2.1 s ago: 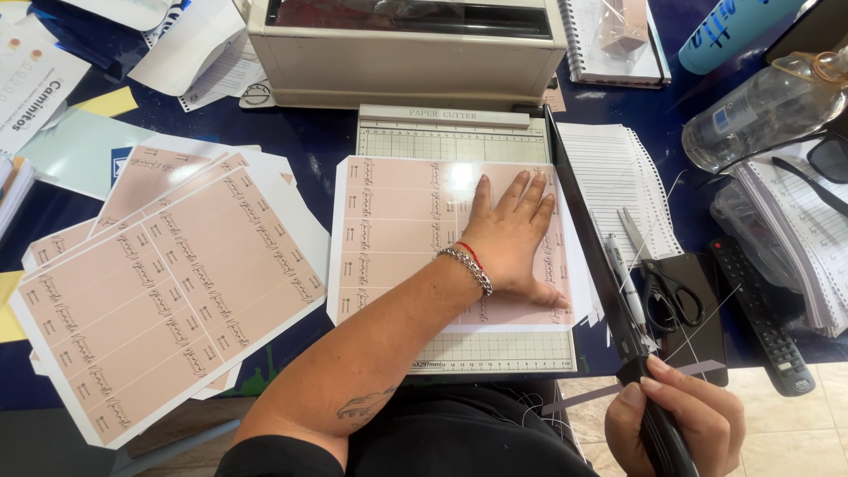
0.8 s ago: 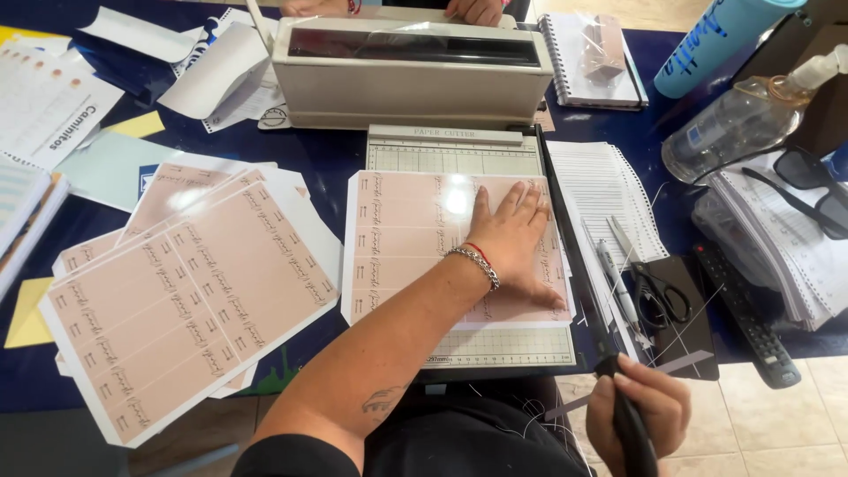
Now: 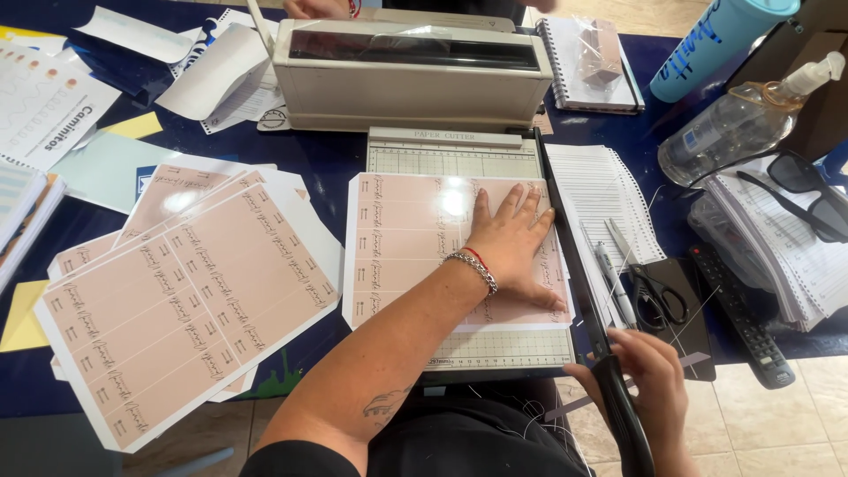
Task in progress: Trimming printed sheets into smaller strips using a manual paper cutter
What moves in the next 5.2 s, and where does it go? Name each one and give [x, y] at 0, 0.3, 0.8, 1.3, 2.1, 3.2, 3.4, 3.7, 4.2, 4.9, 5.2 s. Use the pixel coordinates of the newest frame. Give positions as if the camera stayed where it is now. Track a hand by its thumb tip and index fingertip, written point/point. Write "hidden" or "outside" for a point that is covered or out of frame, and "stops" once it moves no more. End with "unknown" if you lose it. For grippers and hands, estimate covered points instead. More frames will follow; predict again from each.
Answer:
pink printed label sheet: [457, 252] [457, 251] [452, 252] [447, 269] [429, 282] [463, 272] [468, 265] [466, 257] stops
paper cutter blade arm with black handle: [592, 318] [608, 315] [675, 276] [678, 266] [686, 240] [691, 260] [670, 274] [630, 296] [613, 304] stops
left hand: [568, 314]/[553, 209] [568, 313]/[554, 214] [573, 328]/[577, 323] [460, 336]/[472, 326] [505, 210]/[519, 211] [525, 307]/[521, 226] [525, 311]/[533, 229] [518, 308]/[532, 230] stops
right hand: [572, 369]/[621, 334] [625, 347]/[650, 325] [654, 286]/[717, 269] [659, 273]/[714, 253] [668, 243]/[710, 225] [667, 289]/[742, 250] [676, 310]/[725, 286] [647, 327]/[668, 333] [628, 344]/[648, 355] [620, 349]/[640, 359] [619, 350]/[639, 360]

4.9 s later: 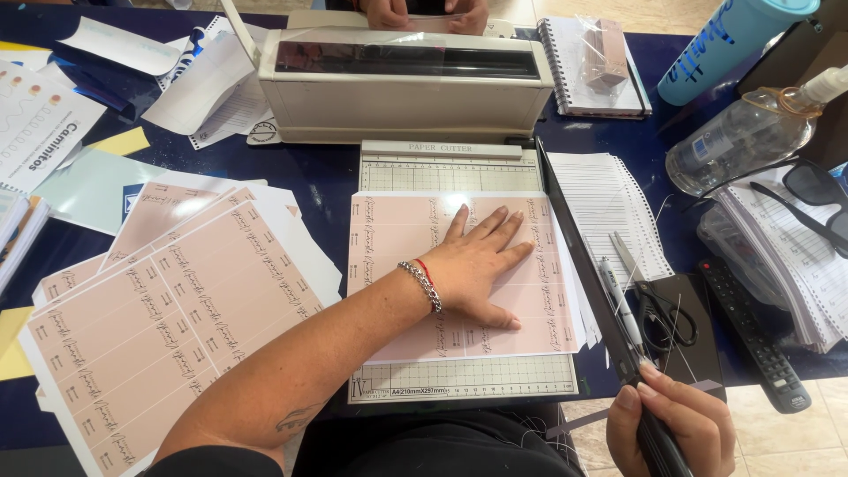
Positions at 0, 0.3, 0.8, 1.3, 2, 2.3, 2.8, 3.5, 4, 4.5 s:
paper cutter blade arm with black handle: [615, 337] [614, 336] [614, 336] [613, 335] [612, 343] [617, 345] [620, 343] [618, 349] stops
left hand: [514, 330]/[532, 244] [514, 330]/[532, 244] [513, 330]/[532, 243] [513, 329]/[532, 243] [578, 326]/[555, 232] [569, 330]/[553, 234] [570, 331]/[553, 234] [570, 331]/[555, 233] [571, 338]/[552, 235] [568, 338]/[550, 235]
right hand: [626, 383]/[648, 396] [626, 384]/[647, 397] [627, 385]/[648, 396] [627, 383]/[648, 396] [617, 393]/[633, 398] [620, 392]/[636, 398] [623, 391]/[637, 396] [619, 388]/[641, 398] [611, 453]/[679, 435] [633, 446]/[660, 434]

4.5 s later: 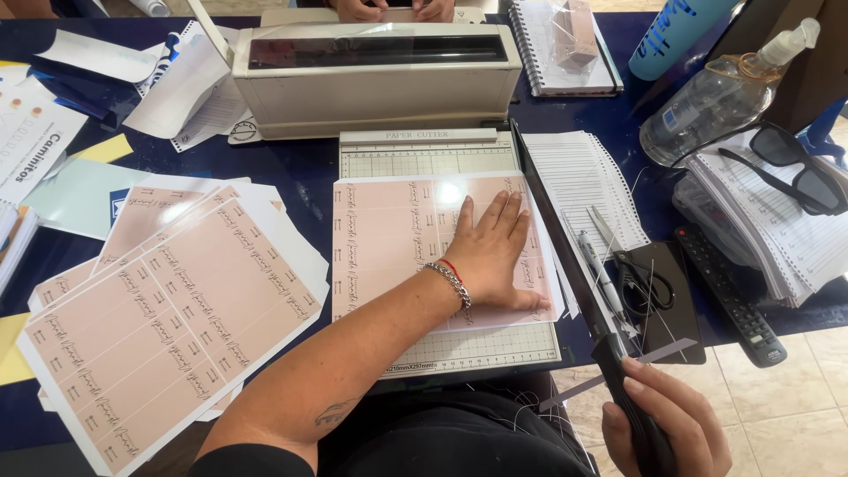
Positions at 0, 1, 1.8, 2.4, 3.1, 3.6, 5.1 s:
pink printed label sheet: [444, 253] [441, 252] [449, 293] [458, 267] [467, 249] stops
paper cutter blade arm with black handle: [594, 314] [563, 315] [647, 277] [675, 240] [647, 262] [638, 265] [638, 262]
left hand: [549, 308]/[528, 212] [552, 313]/[529, 210] [509, 260]/[476, 207] [533, 267]/[521, 189] [537, 235]/[514, 169] [535, 233]/[513, 168] [534, 289]/[520, 190]
right hand: [608, 400]/[632, 386] [586, 401]/[594, 404] [654, 331]/[741, 313] [717, 269]/[787, 236] [676, 315]/[685, 285] [677, 328]/[716, 299] [674, 323]/[738, 318]

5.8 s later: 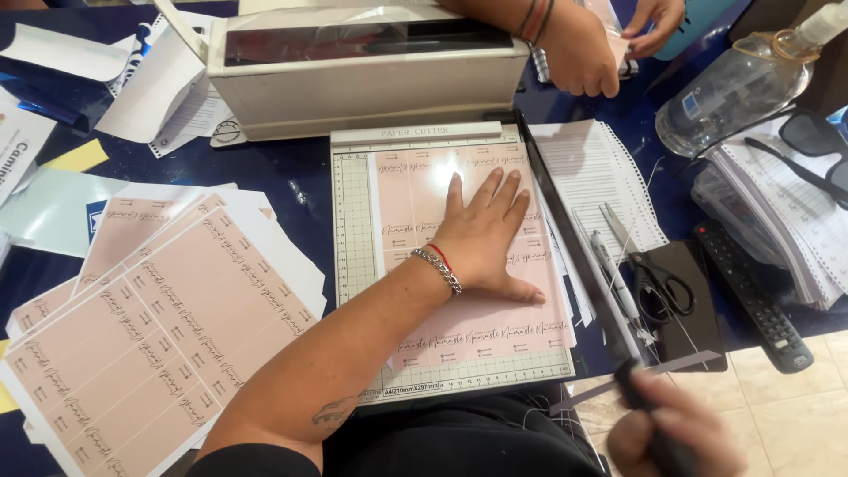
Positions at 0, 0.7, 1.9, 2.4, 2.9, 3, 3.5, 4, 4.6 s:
pink printed label sheet: [466, 252] [469, 252] [498, 247] stops
paper cutter blade arm with black handle: [608, 318] [660, 308] [672, 295] [667, 300] [675, 302] [678, 302] [676, 301] [676, 302] [663, 305]
left hand: [543, 304]/[526, 192] [525, 296]/[503, 183] [524, 301]/[502, 195] [524, 302]/[504, 195] [548, 324]/[530, 214] stops
right hand: [635, 404]/[673, 408] [682, 374]/[760, 376] [720, 344]/[797, 339] [709, 355]/[787, 348] [719, 366]/[796, 363] [720, 365]/[796, 363] [720, 363]/[792, 359] [720, 361]/[792, 360] [700, 374]/[765, 370]

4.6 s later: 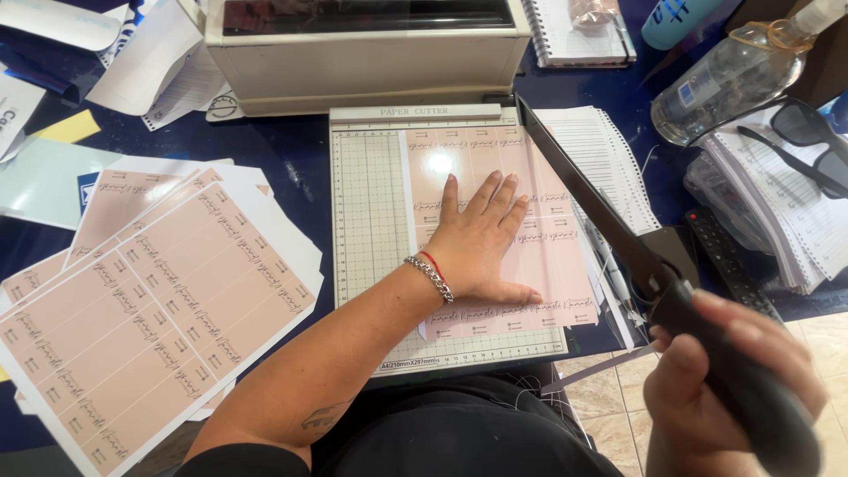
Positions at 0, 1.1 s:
paper cutter blade arm with black handle: [652, 278] [668, 271]
left hand: [541, 303]/[525, 198] [503, 291]/[485, 180]
right hand: [686, 343]/[747, 338] [696, 300]/[755, 299]

